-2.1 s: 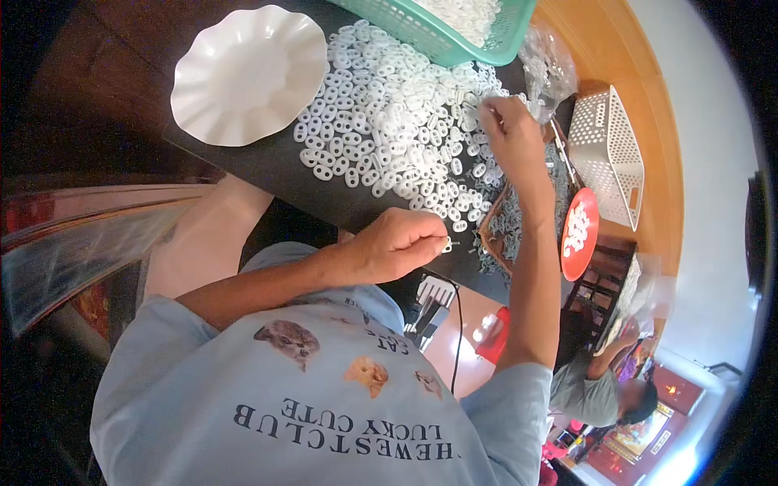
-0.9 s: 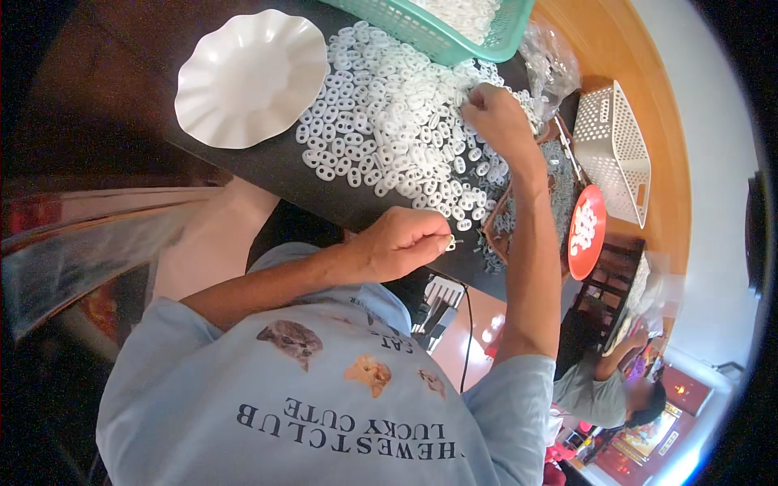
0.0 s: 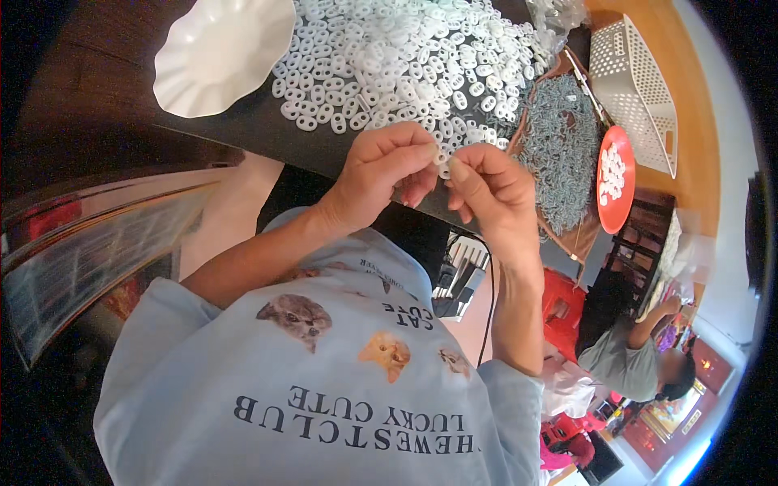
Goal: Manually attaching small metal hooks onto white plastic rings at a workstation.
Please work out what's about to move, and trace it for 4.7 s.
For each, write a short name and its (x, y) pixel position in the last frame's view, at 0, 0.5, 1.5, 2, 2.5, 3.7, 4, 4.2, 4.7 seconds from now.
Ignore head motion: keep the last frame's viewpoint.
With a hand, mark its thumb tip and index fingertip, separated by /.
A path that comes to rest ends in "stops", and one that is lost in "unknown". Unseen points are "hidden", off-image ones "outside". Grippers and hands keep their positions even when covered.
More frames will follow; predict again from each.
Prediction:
white oval plastic ring: (438, 158) (438, 151) (446, 186) (459, 177) (464, 182) (458, 181) (458, 181) (455, 180) (461, 197)
white oval plastic ring: (446, 169) (448, 162) (463, 183) (466, 168) (473, 176) (466, 176) (465, 176) (463, 176) (466, 196)
left hand: (424, 147)/(432, 164) (426, 141)/(433, 160) (440, 178)/(439, 195) (453, 173)/(445, 194) (459, 164)/(453, 187) (457, 169)/(447, 188) (458, 165)/(449, 186) (456, 166)/(447, 187) (459, 182)/(446, 202)
right hand: (453, 169)/(447, 171) (449, 173)/(448, 158) (469, 175)/(463, 184) (471, 166)/(467, 175) (457, 195)/(469, 169) (460, 193)/(464, 198) (457, 195)/(465, 192) (460, 194)/(477, 173) (443, 207)/(470, 196)

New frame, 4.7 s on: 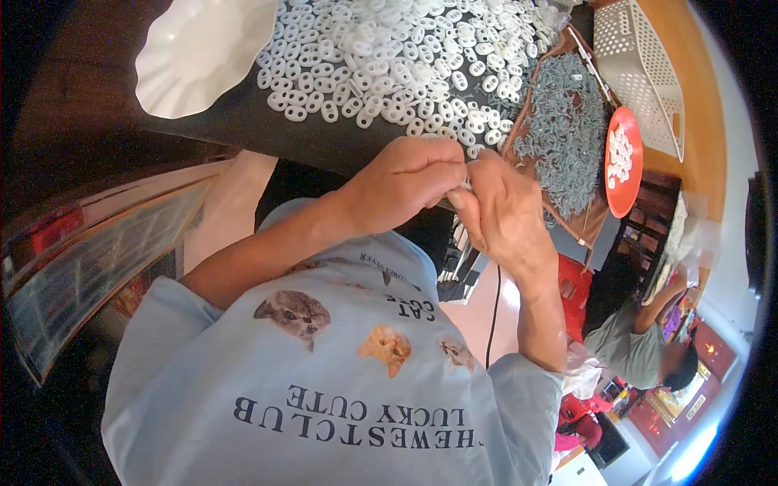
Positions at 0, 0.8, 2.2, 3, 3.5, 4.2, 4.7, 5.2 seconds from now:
white oval plastic ring: (463, 185) (470, 204) hidden hidden hidden hidden hidden hidden
white oval plastic ring: (468, 183) (476, 200) hidden hidden hidden hidden hidden hidden
white oval plastic ring: hidden hidden hidden hidden (487, 27) (480, 160) (473, 146) (484, 188)
left hand: (460, 169)/(447, 191) (468, 186)/(446, 201) (462, 189)/(435, 190) (462, 190)/(435, 188) (462, 189)/(435, 188) (470, 165)/(460, 173) (466, 143)/(480, 152) (477, 197)/(467, 203)
right hand: (445, 195)/(473, 183) (453, 210)/(474, 192) (503, 43)/(497, 29) (486, 23)/(487, 17) (494, 26)/(496, 34) (488, 165)/(491, 165) (487, 181)/(490, 160) (501, 204)/(506, 202)

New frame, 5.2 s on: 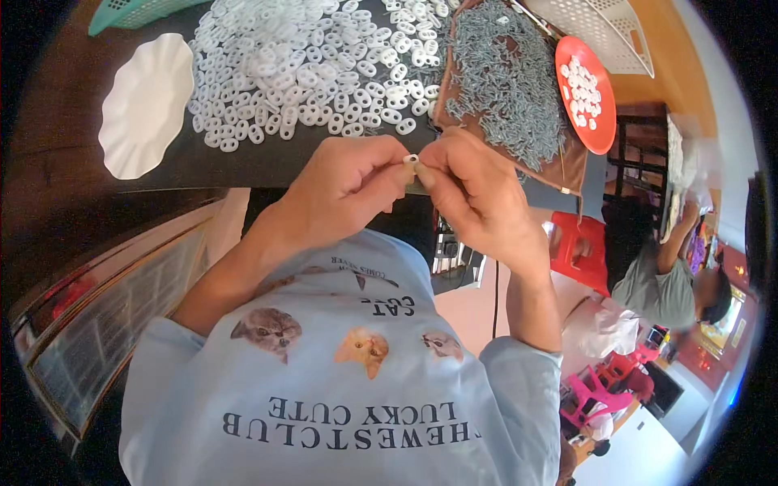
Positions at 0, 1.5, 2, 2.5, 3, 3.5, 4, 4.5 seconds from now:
white oval plastic ring: (411, 160) (403, 149) (403, 149) (403, 149) (401, 146) (397, 148) (395, 142) (398, 135)
left hand: (406, 171)/(402, 181) (394, 150)/(393, 168) unknown
right hand: (433, 171)/(438, 167) (523, 85)/(524, 86) (528, 86)/(528, 88) (510, 85)/(515, 75) (526, 76)/(527, 78) (534, 81)/(530, 83) (533, 82)/(536, 104) (460, 103)/(460, 115)

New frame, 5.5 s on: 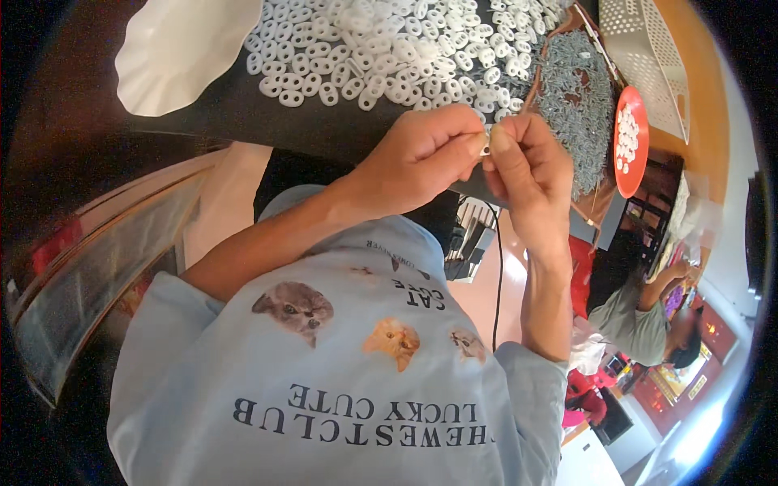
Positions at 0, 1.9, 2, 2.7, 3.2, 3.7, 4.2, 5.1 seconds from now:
white oval plastic ring: (485, 146) (468, 131) (468, 131) (466, 124) (466, 126) (467, 129) (468, 130) (451, 119)
white oval plastic ring: hidden hidden hidden (479, 74) (482, 58) (469, 44) (468, 37) (477, 111)
left hand: (480, 142)/(476, 160) (459, 133)/(452, 148) (459, 133)/(453, 149) (458, 123)/(457, 142) unknown
right hand: (497, 134)/(494, 142) (466, 20)/(466, 8) (467, 19)/(467, 8) (484, 74)/(488, 81) (492, 62)/(492, 73) (484, 47)/(480, 31) (474, 45)/(474, 30) (488, 104)/(470, 105)

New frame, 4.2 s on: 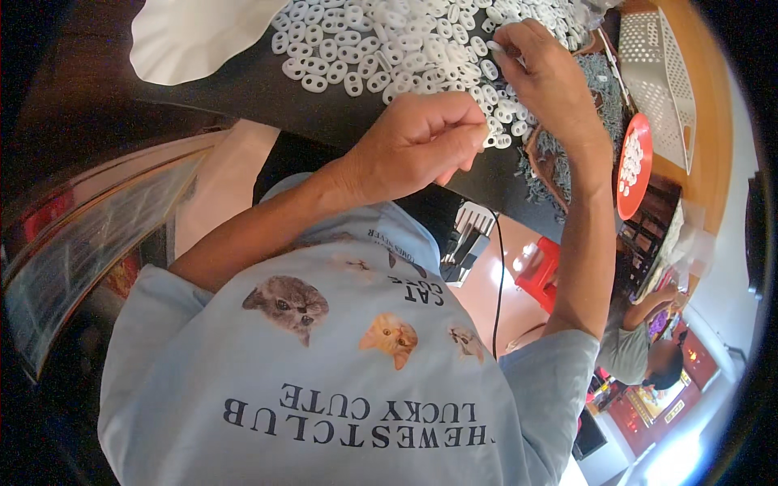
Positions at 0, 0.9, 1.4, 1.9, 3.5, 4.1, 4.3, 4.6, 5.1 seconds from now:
white oval plastic ring: (489, 137) (475, 125) (479, 147) (479, 153) (492, 148) (486, 156) (488, 164) stops
white oval plastic ring: (495, 46) (500, 121) (503, 146) (495, 151) (499, 148) (490, 154) (491, 163) stops
left hand: (479, 136)/(474, 152) (460, 109)/(465, 131) (471, 141)/(470, 157) (475, 147)/(469, 163) (492, 139)/(482, 153) (478, 144)/(461, 158) (479, 148)/(463, 159) (478, 153)/(466, 165) (485, 149)/(466, 166)
right hand: (499, 54)/(501, 39) (512, 115)/(493, 113) (511, 133)/(497, 140) (503, 138)/(499, 150) (485, 162)/(501, 134) (467, 164)/(489, 148) (468, 169)/(485, 150) (465, 173)/(481, 148) (496, 164)/(498, 164)

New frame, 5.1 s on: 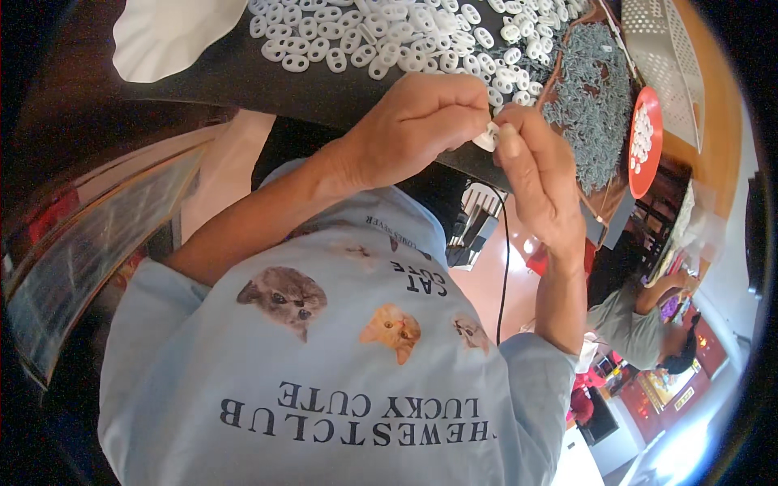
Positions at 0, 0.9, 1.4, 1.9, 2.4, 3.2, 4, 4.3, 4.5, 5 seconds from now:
white oval plastic ring: hidden hidden hidden hidden hidden (526, 70) (499, 131) (508, 145) (506, 144) (492, 138)
left hand: (483, 120)/(464, 139) (464, 199)/(462, 195) unknown
right hand: (496, 136)/(499, 138) (612, 95)/(613, 102) (501, 14)/(514, 16) (492, 5)/(507, 10) (495, 8)/(505, 10) (543, 68)/(530, 74) (509, 136)/(506, 147) (550, 133)/(549, 128) (601, 90)/(599, 69) (607, 113)/(607, 100)

